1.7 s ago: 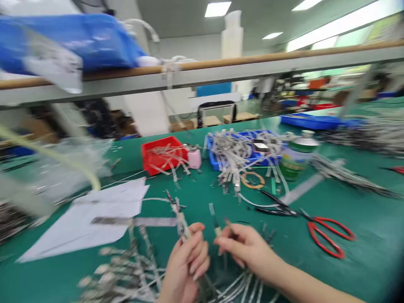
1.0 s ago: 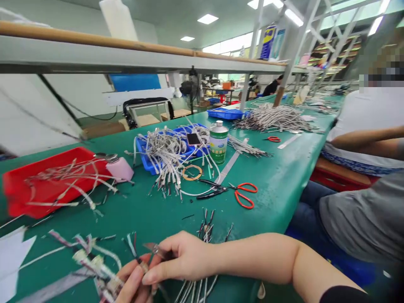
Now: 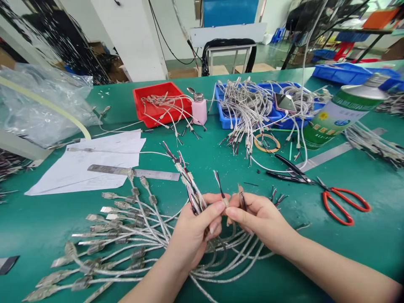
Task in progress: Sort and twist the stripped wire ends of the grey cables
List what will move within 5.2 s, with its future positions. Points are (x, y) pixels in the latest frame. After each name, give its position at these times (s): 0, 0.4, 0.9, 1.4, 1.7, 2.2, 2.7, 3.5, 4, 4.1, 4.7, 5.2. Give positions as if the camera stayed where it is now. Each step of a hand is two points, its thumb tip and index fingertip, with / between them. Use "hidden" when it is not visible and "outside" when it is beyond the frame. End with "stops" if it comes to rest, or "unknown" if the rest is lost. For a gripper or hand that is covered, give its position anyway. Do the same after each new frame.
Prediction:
bundle of grey cables: (197, 204) (198, 202) (195, 201) (200, 201) (200, 201) (199, 202) (194, 203) (185, 200) (196, 206) (202, 208) (201, 207) (202, 212)
small metal blade: (242, 198) (242, 197) (238, 197) (244, 194) (244, 195) (244, 198) (240, 200) (237, 206) (260, 186) (260, 187) (269, 208) (262, 199)
grey cable with stripped wires: (225, 204) (227, 205) (224, 202) (228, 204) (227, 203) (228, 204) (227, 209) (222, 213) (227, 211) (233, 213) (233, 210) (238, 213)
left hand: (226, 201)/(227, 202) (226, 201)/(223, 206) (226, 201)/(224, 205) (227, 202)/(224, 204) (226, 201)/(224, 203) (226, 201)/(226, 204) (224, 204)/(222, 202) (212, 194)/(215, 202) (229, 209)/(230, 206) (235, 214)/(234, 211) (232, 210)/(231, 207) (236, 216)/(239, 214)
right hand: (227, 209)/(230, 218) (227, 210)/(232, 216) (229, 209)/(232, 221) (227, 209)/(234, 215) (227, 208)/(235, 214) (229, 211)/(231, 218) (227, 213)/(229, 227) (226, 217)/(224, 227) (241, 197)/(238, 194) (242, 199)/(239, 195) (246, 214)/(241, 213) (244, 207)/(244, 209)

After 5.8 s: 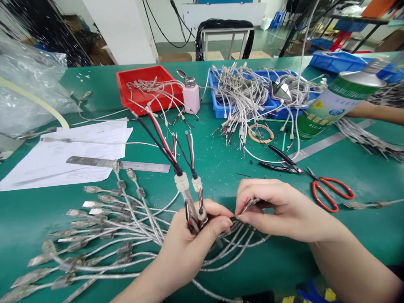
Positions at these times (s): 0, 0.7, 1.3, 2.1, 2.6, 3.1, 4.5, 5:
bundle of grey cables: (194, 212) (193, 213) (195, 211) (196, 204) (193, 203) (188, 202) (188, 205) (189, 207)
small metal blade: (258, 203) (256, 202) (254, 198) (243, 178) (250, 171) (246, 171) hidden (258, 194)
grey cable with stripped wires: (232, 219) (233, 220) (233, 217) (227, 206) (222, 203) (218, 204) (220, 205) (221, 205)
left hand: (228, 216)/(233, 224) (226, 217)/(233, 221) (227, 219)/(229, 218) (231, 213)/(222, 207) (225, 205)/(220, 198) (219, 202)/(216, 200) (222, 207)/(216, 208) (221, 208)/(217, 206)
right hand: (239, 216)/(240, 222) (240, 218)/(242, 223) (240, 215)/(241, 220) (230, 196)/(229, 205) (234, 186)/(236, 193) (249, 175)/(239, 179) (239, 199)/(231, 200) (243, 193)/(236, 197)

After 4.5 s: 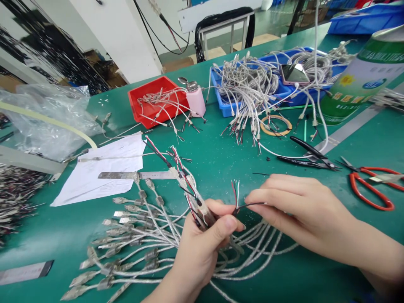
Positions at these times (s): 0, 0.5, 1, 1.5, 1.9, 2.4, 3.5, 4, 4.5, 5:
small metal blade: hidden (278, 199) (253, 195) (239, 202) (239, 205) (240, 207) (241, 204) stops
left hand: (237, 216)/(232, 216) (237, 217)/(233, 214) (237, 217)/(229, 209) stops
right hand: (256, 206)/(247, 206) (259, 199)/(252, 203) (261, 200)/(248, 197) (258, 203)/(249, 209) (262, 204)/(251, 211) (267, 202)/(254, 210) (263, 202)/(249, 204) stops

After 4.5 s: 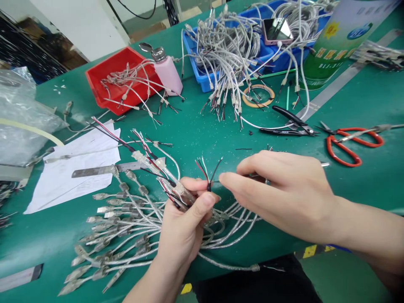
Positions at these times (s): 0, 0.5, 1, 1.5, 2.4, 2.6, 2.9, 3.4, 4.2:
bundle of grey cables: (181, 195) (181, 195) (182, 196) (182, 195) (195, 182) (202, 190) (198, 187) (187, 197) (177, 191)
small metal blade: (216, 182) (217, 182) (217, 182) (216, 181) (316, 111) (236, 150) (229, 171) (238, 190) (238, 180)
grey cable with stripped wires: (209, 188) (209, 188) (209, 188) (210, 187) (237, 175) hidden hidden hidden hidden
grey cable with stripped wires: hidden hidden hidden hidden hidden (209, 180) (210, 182) (217, 175) (216, 173)
left hand: (215, 194)/(203, 188) (213, 192)/(203, 188) (213, 192)/(205, 188) (210, 192)/(202, 188) (211, 184)/(210, 170) (222, 189)/(218, 176) (214, 187)/(216, 180) (220, 192)/(211, 187) (200, 178)/(206, 181)
right hand: (238, 177)/(225, 181) (239, 177)/(227, 183) (241, 178)/(228, 184) (240, 176)/(227, 183) (273, 129)/(274, 103) (226, 166)/(224, 163) (211, 180)/(216, 179) (216, 165)/(213, 168) (213, 181)/(216, 175)

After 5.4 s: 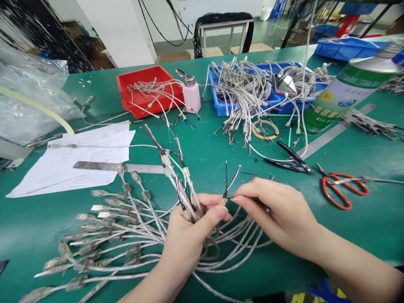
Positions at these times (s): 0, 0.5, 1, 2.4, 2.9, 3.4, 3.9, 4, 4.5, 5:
small metal blade: (235, 197) (235, 201) (232, 202) hidden hidden hidden (259, 205) (259, 206) (252, 206) (254, 206)
right hand: (239, 199)/(236, 204) (238, 202)/(240, 212) (241, 205)/(233, 201) unknown

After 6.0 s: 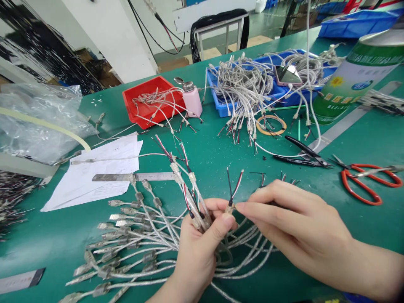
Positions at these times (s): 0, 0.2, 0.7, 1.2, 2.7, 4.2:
left hand: (232, 213)/(229, 207) (232, 216)/(227, 209) (233, 218)/(226, 212) (235, 219)/(226, 215) (230, 213)/(226, 209) (232, 213)/(228, 210)

